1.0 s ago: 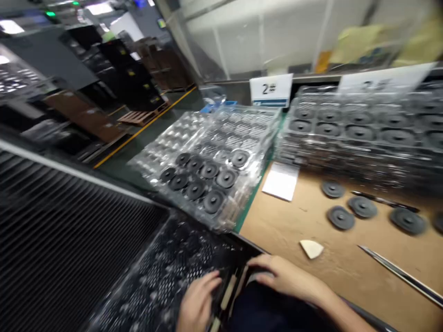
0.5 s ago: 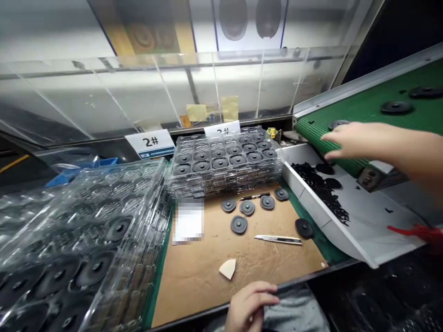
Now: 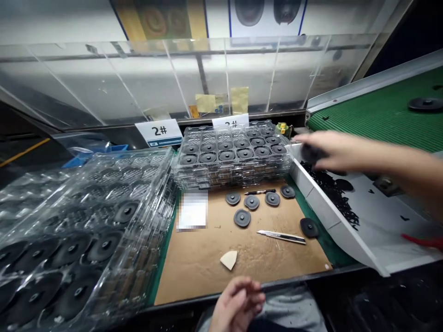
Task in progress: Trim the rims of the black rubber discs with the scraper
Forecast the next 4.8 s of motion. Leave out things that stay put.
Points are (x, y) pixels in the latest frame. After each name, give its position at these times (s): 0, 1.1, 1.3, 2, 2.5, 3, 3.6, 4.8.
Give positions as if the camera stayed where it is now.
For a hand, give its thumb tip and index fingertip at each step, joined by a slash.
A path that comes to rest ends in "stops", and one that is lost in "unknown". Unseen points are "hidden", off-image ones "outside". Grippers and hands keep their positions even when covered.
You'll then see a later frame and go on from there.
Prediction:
black rubber disc: (313, 153) (187, 308) (183, 292) (191, 297) (211, 318) (214, 288) (200, 299) (190, 311)
cream wedge-shaped scraper: (229, 260) (225, 265) (225, 265) (175, 276) hidden hidden (213, 268) (244, 289)
right hand: (318, 167)/(298, 143) (211, 312)/(209, 263) (226, 271)/(227, 258) (190, 295)/(176, 292) (208, 307)/(191, 311) (205, 300)/(191, 296) (218, 281)/(209, 269) (249, 283)/(245, 276)

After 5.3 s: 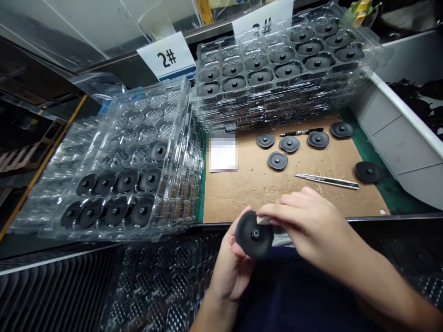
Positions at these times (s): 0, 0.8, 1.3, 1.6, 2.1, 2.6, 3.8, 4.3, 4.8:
black rubber disc: (255, 234) (248, 229) (253, 233) (249, 231) (240, 227) (240, 224) (254, 234) (252, 245) (241, 226)
cream wedge-shaped scraper: (264, 219) (277, 215) (280, 211) (282, 209) (288, 202) (245, 215) (259, 219) (260, 201) (260, 190)
left hand: (246, 237)/(252, 209) (225, 228)/(247, 210) (237, 233)/(256, 218) unknown
right hand: (267, 217)/(249, 217) (281, 208)/(274, 207) (254, 221)/(241, 222) (254, 218)/(238, 216) (292, 202)/(281, 191) (260, 228)/(246, 217) (270, 229)/(256, 222) (247, 229)/(232, 229) (275, 202)/(265, 196)

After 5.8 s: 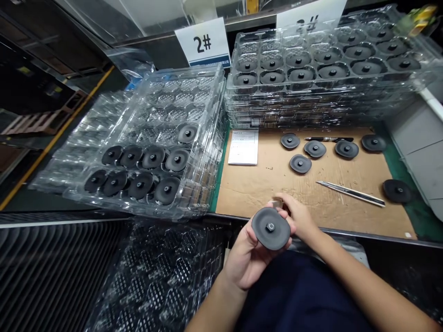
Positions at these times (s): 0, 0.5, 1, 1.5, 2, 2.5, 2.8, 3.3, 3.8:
black rubber disc: (271, 228) (278, 245) (288, 265) (288, 226) (287, 226) (280, 226) (285, 225) (300, 239) (327, 262)
cream wedge-shaped scraper: (278, 200) (284, 199) (291, 199) (301, 197) (291, 194) (280, 199) stops
right hand: (280, 209)/(272, 202) (277, 244)/(258, 239) (282, 236)/(260, 237) (298, 202)/(289, 195) (293, 195)/(284, 190) (298, 201)/(288, 196) (302, 209)/(294, 204) (301, 232)/(293, 219) (310, 260)/(308, 251)

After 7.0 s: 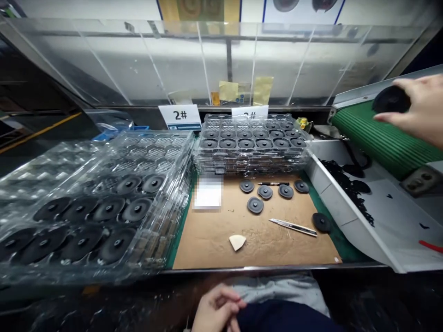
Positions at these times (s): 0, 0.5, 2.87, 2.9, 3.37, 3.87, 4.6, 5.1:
black rubber disc: (391, 101) (246, 279) (248, 252) (247, 255) (239, 258) (228, 254) (235, 258) (239, 276)
cream wedge-shaped scraper: (237, 243) (237, 243) (234, 264) (234, 265) (265, 249) (256, 247) (249, 261) hidden
left hand: (241, 294)/(240, 301) (247, 304)/(245, 252) (249, 271)/(250, 251) (248, 269)/(250, 250) (228, 262)/(237, 238) (216, 254)/(227, 237) (227, 277)/(231, 242) (227, 275)/(242, 258)
right hand: (374, 127)/(377, 97) (246, 317)/(248, 250) (251, 260)/(237, 257) (249, 264)/(234, 262) (262, 250)/(259, 244) (255, 246)/(252, 236) (254, 268)/(241, 259) (245, 252)/(232, 251)

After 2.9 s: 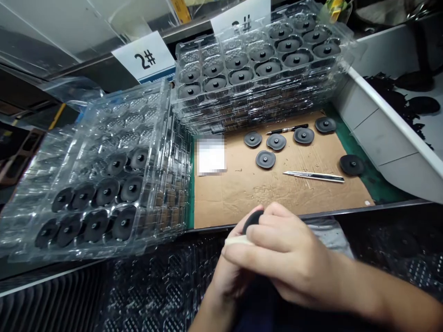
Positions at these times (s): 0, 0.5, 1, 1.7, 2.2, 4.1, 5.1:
black rubber disc: (254, 222) (245, 227) (233, 222) (239, 231) (245, 248) (238, 233) (230, 220)
cream wedge-shaped scraper: (237, 241) (277, 202) (266, 204) (255, 230) hidden (235, 199) (219, 230)
left hand: (256, 242)/(258, 214) (229, 237)/(242, 204) (217, 227)/(232, 202) (227, 259)/(234, 211) (229, 253)/(249, 226) (224, 246)/(238, 211) (230, 231)/(227, 202)
right hand: (255, 242)/(236, 239) (275, 206)/(272, 199) (266, 205)/(261, 194) (263, 240)/(245, 232) (249, 224)/(234, 224) (247, 206)/(235, 203) (233, 231)/(216, 227)

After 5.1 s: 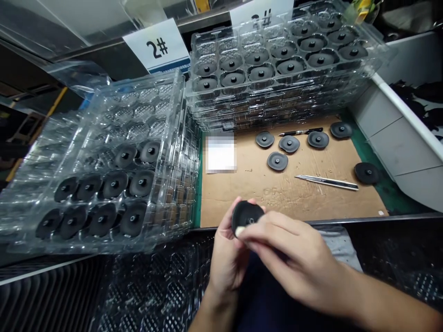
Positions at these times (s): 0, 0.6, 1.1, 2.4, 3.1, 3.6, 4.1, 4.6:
black rubber disc: (248, 220) (266, 238) (277, 245) (267, 233) (249, 223) (259, 227) (250, 243) (246, 234)
cream wedge-shaped scraper: (241, 231) (265, 222) (265, 203) (248, 209) (259, 214) (266, 218) (265, 194) (265, 194)
left hand: (251, 233)/(243, 201) (264, 246)/(259, 209) (262, 247)/(276, 221) (251, 234)/(264, 212) (252, 228)/(249, 205) (249, 237)/(250, 208) (231, 247)/(250, 218) (231, 233)/(245, 206)
right hand: (257, 234)/(240, 229) (285, 242)/(270, 236) (285, 211)/(268, 214) (266, 215)/(252, 216) (252, 233)/(239, 237) (273, 226)/(260, 226) (271, 195)/(264, 186) (283, 213)/(272, 213)

